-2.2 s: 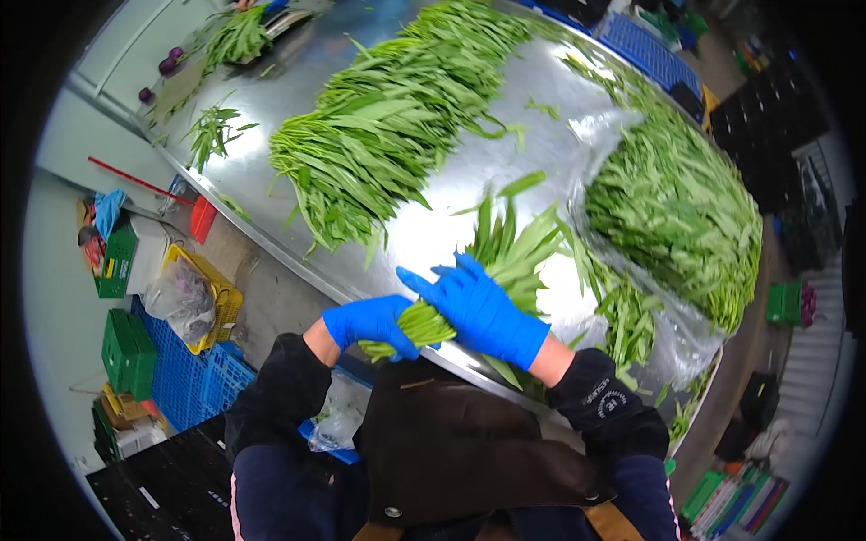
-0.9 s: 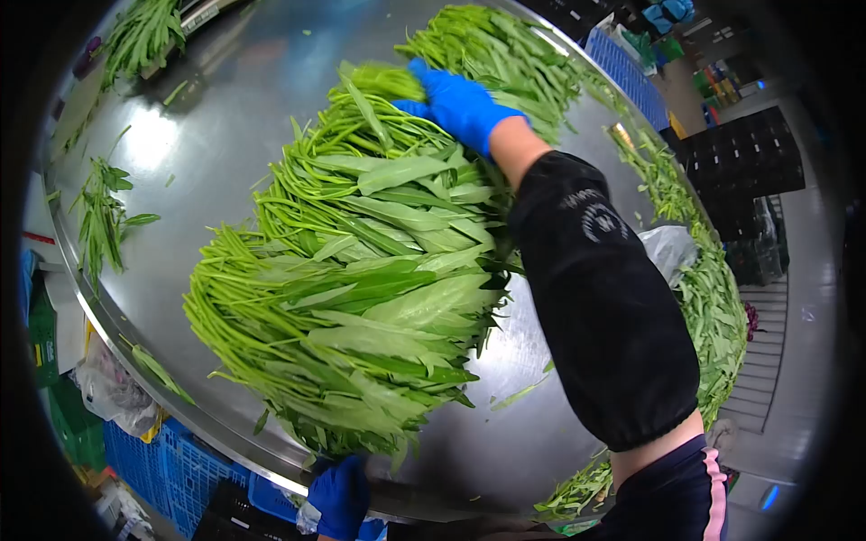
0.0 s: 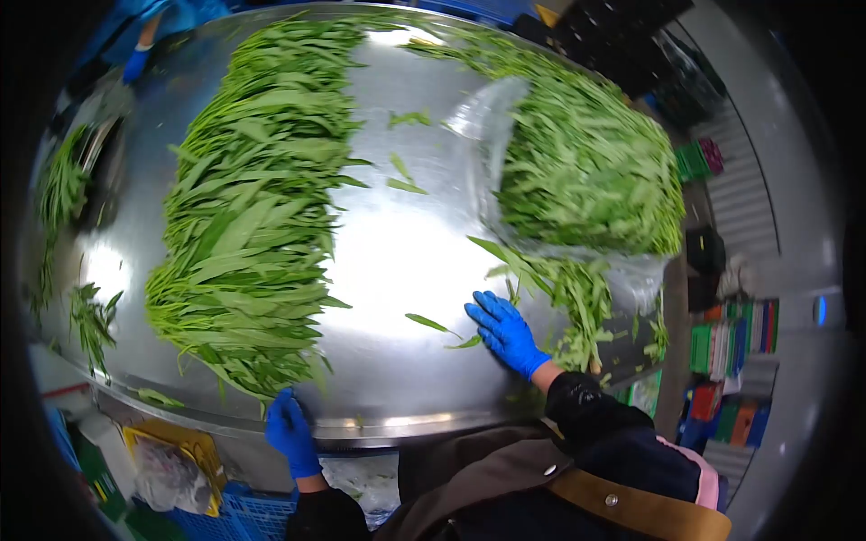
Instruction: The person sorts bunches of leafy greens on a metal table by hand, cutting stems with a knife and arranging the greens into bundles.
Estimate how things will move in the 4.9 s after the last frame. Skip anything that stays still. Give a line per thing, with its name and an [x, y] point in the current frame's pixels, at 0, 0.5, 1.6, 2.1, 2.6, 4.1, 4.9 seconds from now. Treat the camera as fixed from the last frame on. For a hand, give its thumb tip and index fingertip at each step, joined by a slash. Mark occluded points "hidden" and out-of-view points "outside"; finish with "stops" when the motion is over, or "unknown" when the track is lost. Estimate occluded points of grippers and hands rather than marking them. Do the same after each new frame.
wooden-handled knife: hidden hidden [632, 346] [585, 355] [651, 321] [644, 330] [644, 330]
pile of loose leaf scraps: [571, 298] [591, 322] [630, 323] [621, 330] [658, 315] [699, 277] [699, 277]
left hand: [291, 403]/[285, 392] [457, 395]/[426, 347] [613, 339]/[619, 318] [541, 389]/[540, 356] [588, 352]/[597, 322] [682, 210]/[687, 183] [685, 204]/[706, 182]
right hand: [478, 326]/[467, 303] [608, 336]/[612, 323] [641, 340]/[638, 330] [587, 358]/[590, 345] [656, 315]/[652, 314] [680, 214]/[694, 189] [697, 208]/[700, 189]

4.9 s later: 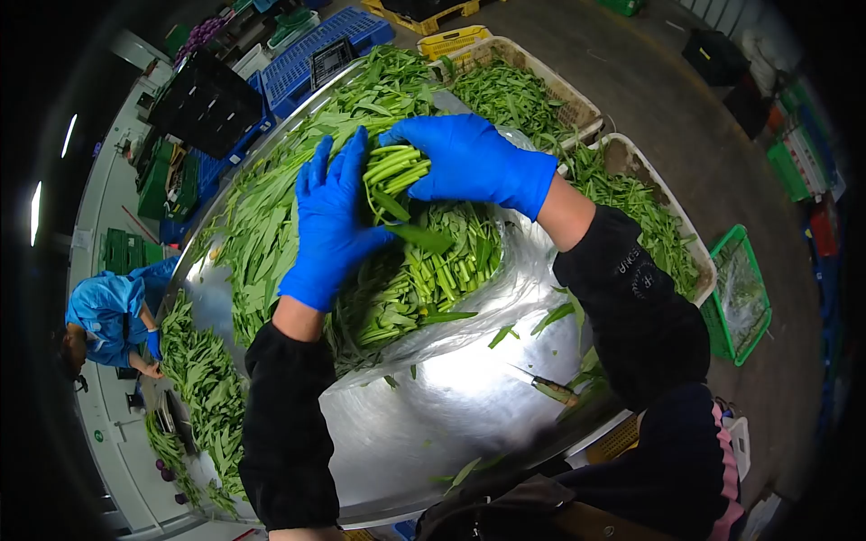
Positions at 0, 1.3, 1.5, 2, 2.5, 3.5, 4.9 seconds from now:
leafy bunch of water spinach: [338, 203] [307, 206] [309, 209] [257, 227] [197, 316] [333, 462] [332, 472]
wooden-handled knife: [549, 387] [549, 387] [549, 387] [549, 387] [549, 387] [422, 435] [466, 416]
left hand: [389, 213]/[366, 136] [306, 183]/[305, 154] [304, 187]/[306, 159] [240, 216]/[231, 183] [122, 343]/[123, 288] [372, 452]/[328, 426] [293, 457]/[283, 439]
right hand: [413, 191]/[393, 143] [392, 166]/[391, 94] [383, 176]/[358, 121] [416, 158]/[383, 106] [363, 187]/[336, 152] [424, 460]/[422, 439] [371, 491]/[379, 491]

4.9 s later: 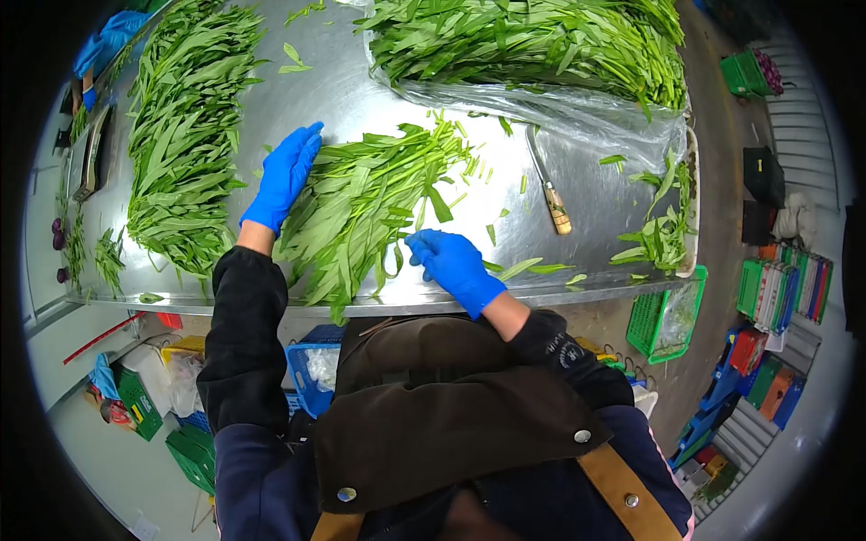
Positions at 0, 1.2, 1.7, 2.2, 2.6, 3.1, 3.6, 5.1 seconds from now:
leafy bunch of water spinach: [363, 200] [418, 175] [424, 164] [440, 203] [423, 218] [429, 204] [431, 222] [463, 259]
left hand: [324, 151]/[319, 124] [323, 195]/[387, 158] [323, 195]/[380, 149] [352, 235]/[378, 159] [345, 248]/[359, 174] [348, 241]/[355, 174] [334, 243]/[359, 190] [385, 277]/[357, 196]
right hand: [416, 244]/[417, 252] [500, 239]/[480, 234] [510, 228]/[498, 230] [521, 151]/[522, 135] [526, 151]/[534, 152] [464, 178]/[474, 174] [482, 160]/[483, 150] [532, 208]/[513, 185]

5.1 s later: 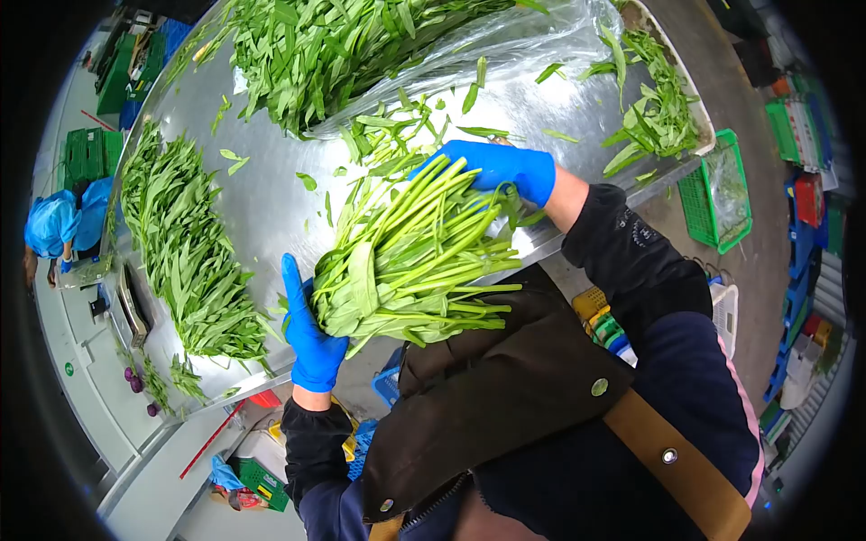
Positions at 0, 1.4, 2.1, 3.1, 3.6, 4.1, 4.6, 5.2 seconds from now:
leafy bunch of water spinach: [399, 264] [343, 241] [344, 248] [343, 253] [348, 240] [352, 245] [351, 258] [345, 259]
left hand: [350, 307]/[283, 262] [307, 289]/[244, 269] [306, 296]/[250, 275] [322, 297]/[242, 265] [328, 287]/[247, 253] [314, 301]/[252, 267] [318, 308]/[255, 280] [321, 312]/[241, 281]
right hand: [442, 181]/[415, 170] [382, 141]/[383, 140] [386, 113]/[370, 104] [427, 129]/[423, 135] [393, 182]/[389, 190] [391, 140]/[387, 153] [399, 152]/[396, 156] [399, 151]/[406, 158]

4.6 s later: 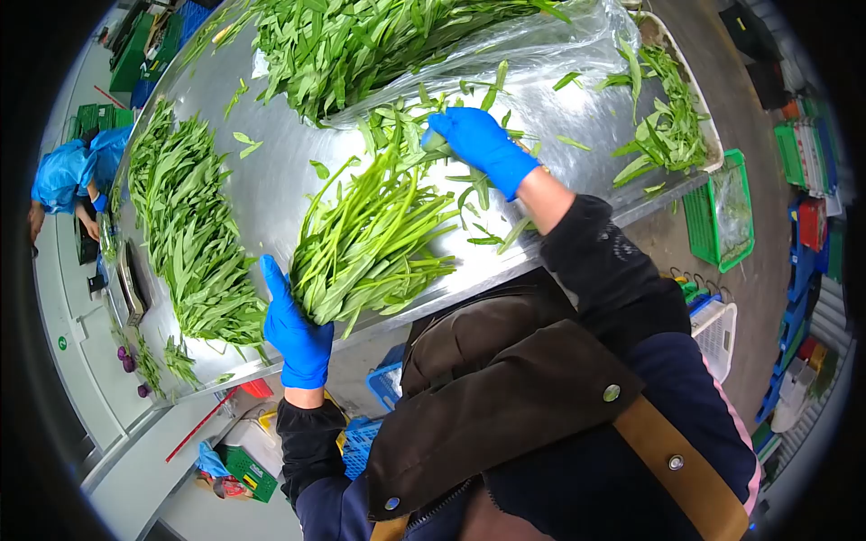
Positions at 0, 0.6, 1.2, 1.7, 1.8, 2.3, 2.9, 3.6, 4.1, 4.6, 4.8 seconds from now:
leafy bunch of water spinach: [363, 246] [356, 246] [363, 243] [357, 234] [333, 236] [341, 222] [336, 232] [338, 220] [330, 215] [338, 234] [346, 240]
left hand: [325, 294]/[265, 260] [327, 299]/[249, 261] [321, 286]/[259, 250] [307, 283]/[249, 244] [304, 276]/[235, 240] [306, 264]/[253, 213] [309, 268]/[248, 218] [319, 267]/[258, 215] [306, 264]/[250, 211] [321, 270]/[254, 224] [322, 273]/[257, 228]
right hand: [417, 146]/[413, 149] [418, 144]/[423, 152] [423, 215]/[390, 199] [458, 153]/[422, 144] [483, 135]/[452, 125] [400, 121]/[383, 118] [399, 172]/[395, 191] [390, 184]/[384, 183] [370, 215]/[380, 201] [374, 181]/[347, 146] [384, 156]/[371, 160]

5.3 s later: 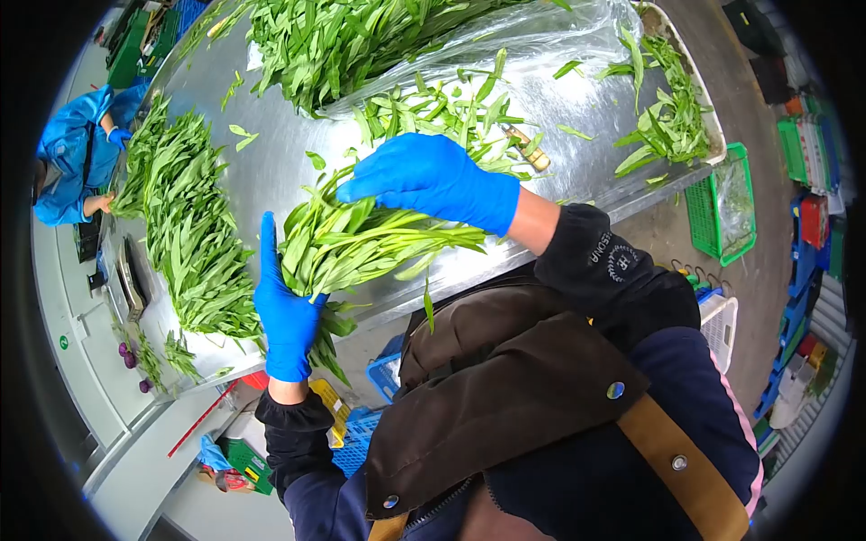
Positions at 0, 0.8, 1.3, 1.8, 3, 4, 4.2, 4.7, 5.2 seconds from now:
leafy bunch of water spinach: [345, 243] [302, 212] [293, 218] [306, 222] [293, 231] [303, 255] [306, 261] [297, 252] [296, 254]
left hand: [324, 272]/[267, 218] [287, 261]/[245, 221] [286, 264]/[228, 229] [286, 260]/[232, 230] [274, 276]/[238, 236] [292, 300]/[309, 291] [292, 307]/[311, 299] [287, 298]/[307, 287] [282, 303]/[301, 293]
right hand: [380, 200]/[352, 192] [375, 178]/[369, 178] [395, 200]/[379, 167] [379, 216]/[370, 204] [458, 113]/[442, 129] [369, 186]/[370, 179] [399, 140]/[392, 132] [396, 182]/[389, 159] [471, 121]/[474, 117]

